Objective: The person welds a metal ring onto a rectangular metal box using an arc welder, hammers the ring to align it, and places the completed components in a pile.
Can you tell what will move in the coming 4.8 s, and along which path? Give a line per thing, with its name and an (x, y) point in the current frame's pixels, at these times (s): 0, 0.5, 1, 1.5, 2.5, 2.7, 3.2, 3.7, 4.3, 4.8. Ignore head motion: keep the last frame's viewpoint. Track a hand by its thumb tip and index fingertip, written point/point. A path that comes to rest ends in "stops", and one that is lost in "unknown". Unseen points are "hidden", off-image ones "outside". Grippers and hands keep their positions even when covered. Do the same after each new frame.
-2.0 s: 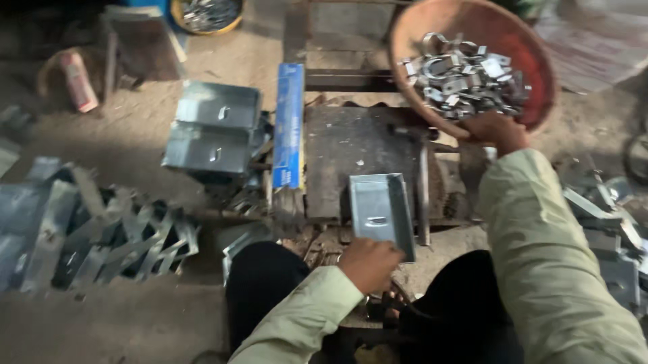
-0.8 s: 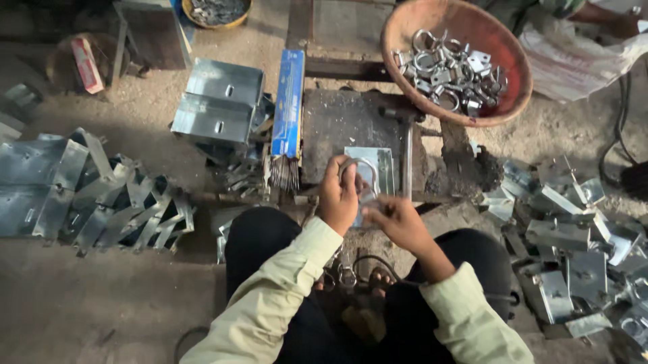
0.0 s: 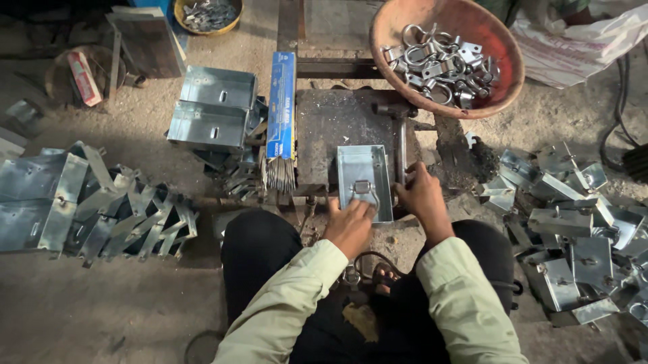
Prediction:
rectangular metal box: (363, 182) (365, 177) (368, 180) (367, 177) (336, 127) (337, 122) (339, 119) (340, 122) (321, 115) (339, 136)
metal ring with tab: (362, 194) (363, 186) (366, 191) (365, 188) hidden hidden hidden hidden hidden (338, 133)
metal-handled hammer: (401, 140) (436, 178) (552, 295) (442, 176) (435, 176) (405, 155) (359, 165) (384, 149) (398, 147) (398, 147)
left hand: (374, 229)/(372, 208) (374, 224)/(372, 206) (375, 224)/(373, 212) (367, 223)/(369, 213) (331, 82)/(325, 91) (329, 79)/(321, 94) (334, 87)/(327, 103) (335, 87)/(327, 101) (289, 109)/(303, 123) (334, 141)/(331, 124)
right hand: (394, 184)/(409, 170) (408, 251)/(421, 226) (466, 279)/(464, 268) (437, 219)/(429, 219) (414, 223)/(439, 199) (386, 204)/(403, 182) (367, 198)/(372, 178) (376, 186)/(384, 167) (415, 178)/(416, 151) (551, 314)/(537, 314)

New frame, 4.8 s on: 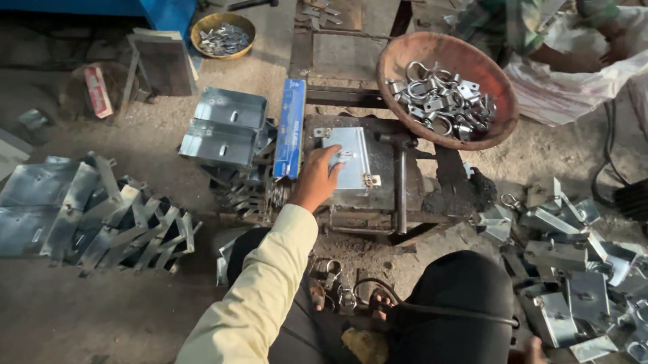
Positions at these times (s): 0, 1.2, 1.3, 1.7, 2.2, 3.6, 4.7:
red and black welding electrode holder: hidden (430, 211) (421, 212) (412, 211) (411, 211) (408, 212) (405, 211)
left hand: (340, 163)/(338, 147) (348, 154)/(346, 144) (349, 153)/(346, 147) (347, 155)/(345, 150) stops
right hand: (546, 343)/(532, 343) (398, 229)/(443, 210) (389, 229)/(433, 211) (384, 231)/(422, 212) (382, 232)/(421, 214) (380, 233)/(418, 214) (378, 232)/(414, 214)

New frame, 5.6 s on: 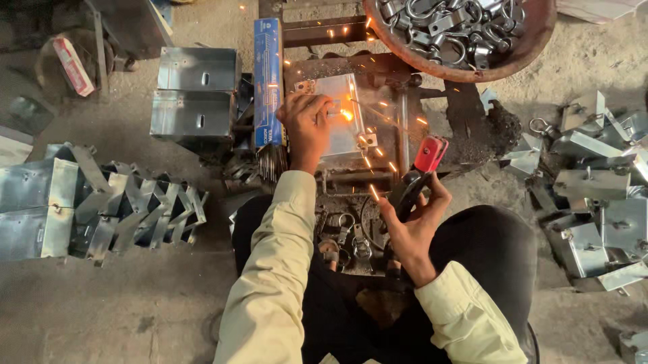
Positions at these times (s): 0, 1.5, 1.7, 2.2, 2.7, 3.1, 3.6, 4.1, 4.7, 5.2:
rectangular metal box: (337, 116) hidden (337, 114) (339, 109) (329, 120) (351, 117) (372, 161) (384, 132) (352, 118) (353, 122)
metal ring with tab: (335, 112) hidden hidden (339, 105) (329, 117) (356, 105) (378, 157) (367, 153) (353, 111) (356, 114)
red and black welding electrode holder: (418, 177) (407, 181) (493, 179) (570, 329) outside outside outside outside (588, 308) (451, 183)
left hand: (326, 105)/(329, 101) (324, 104)/(326, 96) (327, 103)/(328, 98) (359, 145)/(310, 133) (366, 156)/(301, 145) (301, 158)/(353, 146) (312, 199)/(389, 200) (323, 174)/(374, 172) (319, 158)/(300, 94) (312, 168)/(304, 151)
right hand: (382, 200)/(428, 175) (376, 199)/(424, 175) (471, 193)/(500, 172) (571, 275)/(549, 265) (566, 284)/(576, 275) (512, 299)/(518, 286) (398, 152)/(427, 75) outside (619, 267)/(601, 239) (410, 181)/(475, 142)

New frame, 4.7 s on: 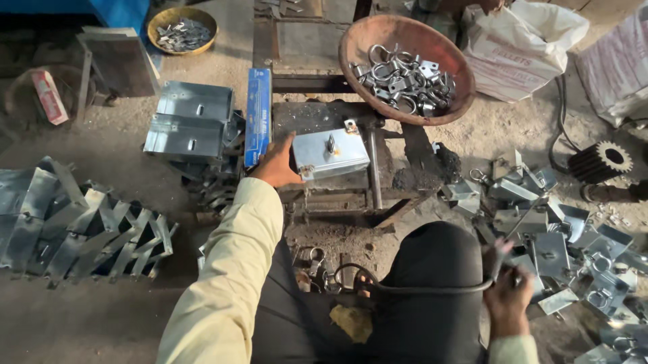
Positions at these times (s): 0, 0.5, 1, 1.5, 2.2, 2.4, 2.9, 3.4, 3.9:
red and black welding electrode holder: (501, 263) (406, 167) (415, 190) (409, 190) (416, 183) (417, 182) (416, 183) (436, 187) (316, 208)
left hand: (303, 183)/(291, 131) (297, 189)/(291, 175) (346, 297)/(342, 284) (347, 291)/(347, 273) (346, 289)/(342, 272) (346, 289)/(341, 271) (345, 288)/(342, 270) (347, 272)/(342, 258) (354, 249)/(349, 239)
right hand: (532, 267)/(518, 248) (378, 191)/(421, 159) (375, 214)/(422, 184) (373, 214)/(413, 185) (382, 209)/(419, 176) (385, 209)/(419, 176) (384, 206)/(417, 173) (390, 214)/(436, 184) (317, 244)/(312, 208)

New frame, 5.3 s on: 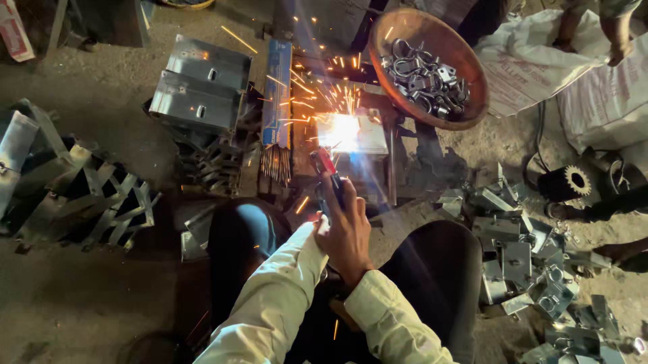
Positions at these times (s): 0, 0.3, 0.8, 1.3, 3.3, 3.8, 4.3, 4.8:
rectangular metal box: (351, 134) (351, 134) (351, 134) (351, 134) (351, 134) (335, 130) (366, 129) (391, 153)
metal ring with tab: (350, 133) (350, 133) (350, 133) (350, 133) (350, 133) (333, 125) (371, 121) hidden
red and black welding electrode holder: (330, 177) (324, 171) (322, 174) (327, 186) (526, 237) (487, 263) hidden hidden
left hand: (344, 236)/(340, 229) (345, 236)/(341, 228) (345, 235)/(342, 227) (350, 233)/(346, 226) (337, 227)/(336, 216) (312, 159)/(302, 104) (359, 157)/(322, 121) (389, 161)/(380, 151)
right hand: (322, 217)/(327, 172) (315, 216)/(318, 167) (313, 216)/(319, 167) (323, 221)/(322, 184) (505, 252)/(503, 240) (488, 282)/(490, 279) (361, 285)/(358, 274) (349, 303)/(349, 291)

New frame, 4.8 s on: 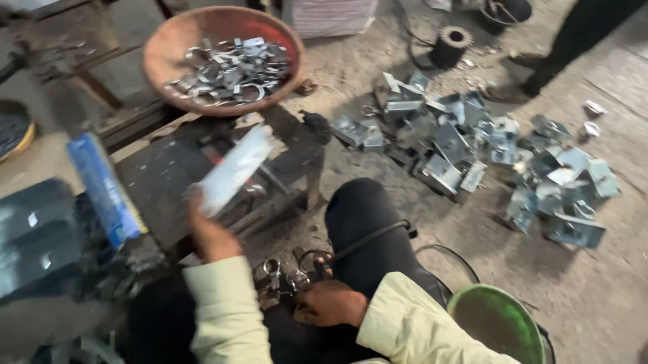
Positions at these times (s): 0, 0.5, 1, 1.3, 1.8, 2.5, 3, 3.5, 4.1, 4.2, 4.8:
rectangular metal box: hidden (145, 315) (145, 315) (145, 315) (178, 296) (28, 290) (193, 188) (221, 202) (215, 196) stops
metal ring with tab: hidden hidden hidden hidden hidden hidden hidden hidden (259, 68) (247, 71) (221, 208)
left hand: (229, 184)/(230, 170) (370, 281)/(371, 259) outside (190, 324)/(180, 325) (191, 319)/(187, 317) outside (236, 214)/(236, 188) (271, 199)/(263, 186) (240, 181)/(241, 165) (230, 180)/(226, 162) (208, 202)/(218, 202)
right hand: (299, 320)/(298, 305) (310, 312)/(296, 300) (334, 294)/(317, 282) (326, 298)/(311, 292) (322, 302)/(305, 288) (253, 205)/(237, 192) (254, 164)/(242, 147) (256, 98)/(261, 91) (256, 79)/(256, 72) (249, 84)/(238, 74) (233, 227)/(221, 188)

